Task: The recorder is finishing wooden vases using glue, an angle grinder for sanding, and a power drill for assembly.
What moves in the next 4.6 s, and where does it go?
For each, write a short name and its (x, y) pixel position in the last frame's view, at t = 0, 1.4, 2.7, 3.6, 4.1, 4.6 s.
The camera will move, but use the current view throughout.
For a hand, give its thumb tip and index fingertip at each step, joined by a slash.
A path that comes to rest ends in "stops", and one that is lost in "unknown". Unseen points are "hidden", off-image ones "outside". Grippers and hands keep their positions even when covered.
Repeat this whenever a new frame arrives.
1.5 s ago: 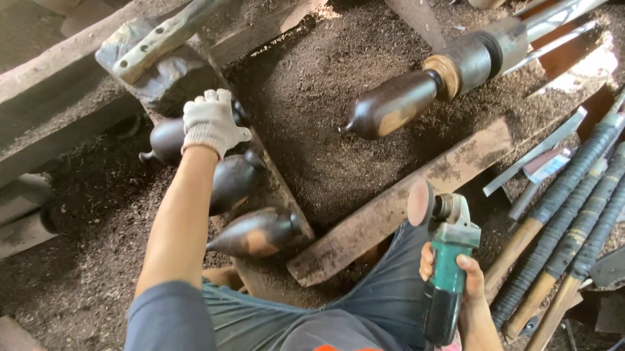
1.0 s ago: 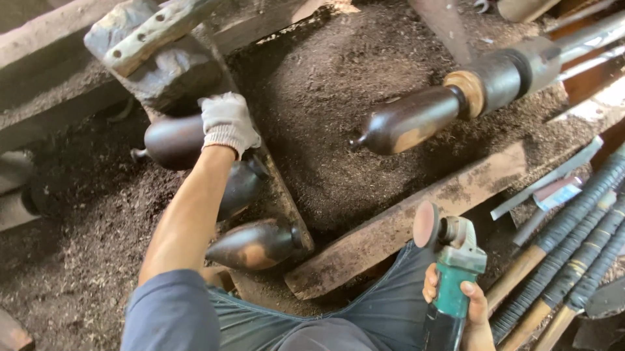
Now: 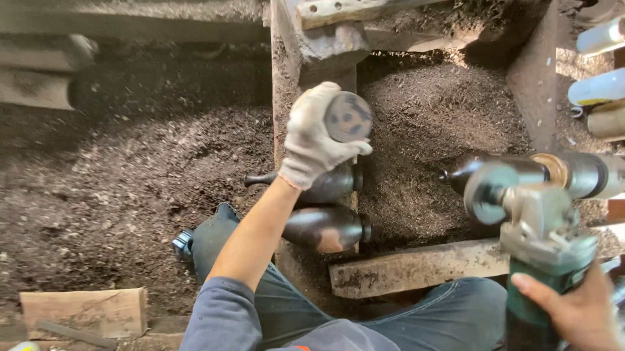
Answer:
green angle grinder: (542, 263) (452, 184) (469, 189) (440, 186) (438, 180) (437, 178)
wide dark wooden vase: (339, 122) (330, 111) (334, 109) (328, 110) stops
left hand: (374, 143)/(340, 89) (362, 133)/(332, 84) (364, 136)/(328, 82) (360, 131)/(325, 85) stops
right hand: (518, 280)/(548, 242) (428, 205)/(466, 138) (445, 212)/(492, 141) (424, 217)/(454, 136) (422, 212)/(452, 132) (417, 209)/(448, 131)

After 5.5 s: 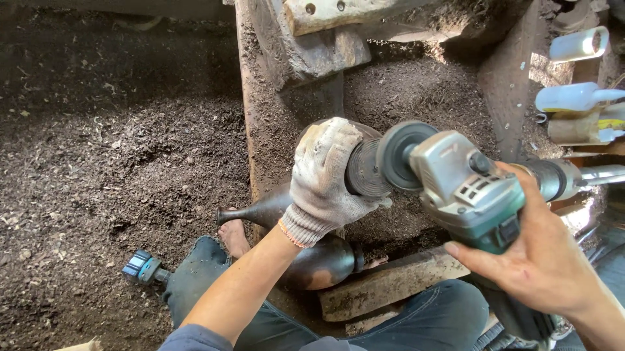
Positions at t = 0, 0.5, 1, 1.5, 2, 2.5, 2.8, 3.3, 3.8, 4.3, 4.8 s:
green angle grinder: (483, 219) (487, 237) (488, 237) (477, 234) (529, 228) (494, 243) (481, 229) (470, 213) (532, 301) (488, 347) outside
wide dark wooden vase: (357, 164) (356, 159) (353, 158) (355, 161) (361, 160) (363, 159) (360, 158) (353, 158) (358, 150) (380, 149) (299, 152)
left hand: (392, 192)/(365, 138) (392, 184)/(352, 128) (392, 188)/(350, 128) (386, 186)/(354, 133) (393, 195)/(355, 134) (395, 196)/(356, 131) (392, 188)/(357, 130) (386, 186)/(356, 135) (388, 185)/(346, 113) (378, 168)/(384, 115) (332, 173)/(336, 128)
right hand: (453, 252)/(492, 167) (463, 272)/(498, 181) (462, 271)/(497, 181) (452, 268)/(484, 181) (489, 252)/(539, 174) (469, 275)/(514, 190) (457, 261)/(498, 178) (445, 251)/(486, 167) (510, 330)/(534, 289) outside/(485, 324) outside

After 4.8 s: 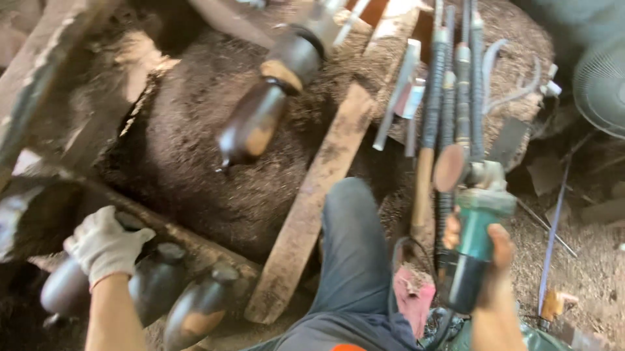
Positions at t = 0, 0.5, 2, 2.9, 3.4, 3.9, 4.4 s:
green angle grinder: (475, 229) (414, 199) (445, 161) (463, 164) (460, 169) stops
wide dark wooden vase: (80, 273) (96, 246) stops
wooden block with long tool-rest bar: (24, 214) (24, 214) (24, 214) (24, 214) outside outside hidden
left hand: (154, 234)/(112, 213) (389, 236)/(389, 231) (387, 311)/(382, 278) (258, 290)/(241, 270) (55, 155)/outside (20, 144)/outside unknown
right hand: (493, 230)/(458, 211) (430, 195)/(383, 184) (437, 167)/(435, 165) (452, 188)/(474, 174) (374, 165)/(385, 156) (312, 116)/(296, 115) (318, 122)/(306, 123)

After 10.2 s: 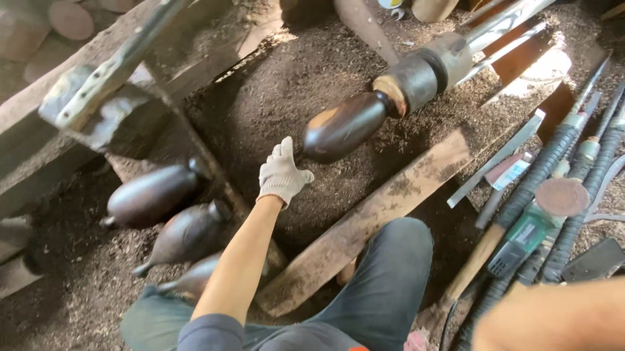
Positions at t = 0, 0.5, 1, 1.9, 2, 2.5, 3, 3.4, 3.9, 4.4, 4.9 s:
dark vase with pale wooden base disc: (344, 128) (344, 128) (344, 128) (344, 128) (344, 128) (344, 128) (344, 128) (344, 128) (330, 133) (321, 159) (301, 288)
wooden-handled hammer: (406, 220) (567, 163) (523, 126) (478, 140) (492, 170) (439, 131) (428, 127) (439, 125) (446, 158) (469, 157) (469, 157)
left hand: (310, 177)/(285, 138) (304, 162)/(298, 154) (306, 161)/(302, 150) (309, 167)/(306, 157) (310, 168)/(306, 158) (304, 168)/(302, 158) (305, 168)/(306, 162) (301, 167)/(302, 161) (297, 161)/(298, 152) (303, 202)/(297, 190) (277, 312)/(262, 287)
right hand: (529, 148)/(508, 168) (465, 122)/(450, 133) (476, 143)/(460, 150) (424, 150)/(425, 158) (428, 150)/(429, 156) (417, 159)/(438, 161) (410, 144)/(419, 146) (405, 146)/(411, 150) (429, 159)/(440, 159) (359, 137)/(346, 137) (371, 321)/(342, 231)

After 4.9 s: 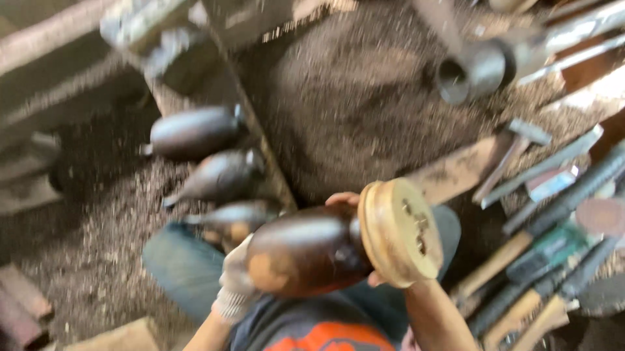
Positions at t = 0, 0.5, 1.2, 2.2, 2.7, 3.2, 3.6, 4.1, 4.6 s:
dark vase with pale wooden base disc: (312, 250) (303, 349) outside hidden hidden hidden (253, 336) outside outside
teal cordless impact driver: hidden hidden hidden (163, 275) (199, 272) (190, 296) outside (358, 347) outside
left hand: (284, 270)/(275, 244) (284, 317)/(289, 298) (262, 350)/(258, 330) (188, 288)/(189, 284) (211, 281)/(210, 271) (208, 294)/(204, 287) outside outside/(322, 350) (344, 314)/(329, 276)
right hand: (377, 287)/(365, 199) outside/(373, 277) (350, 275)/(344, 259) unknown

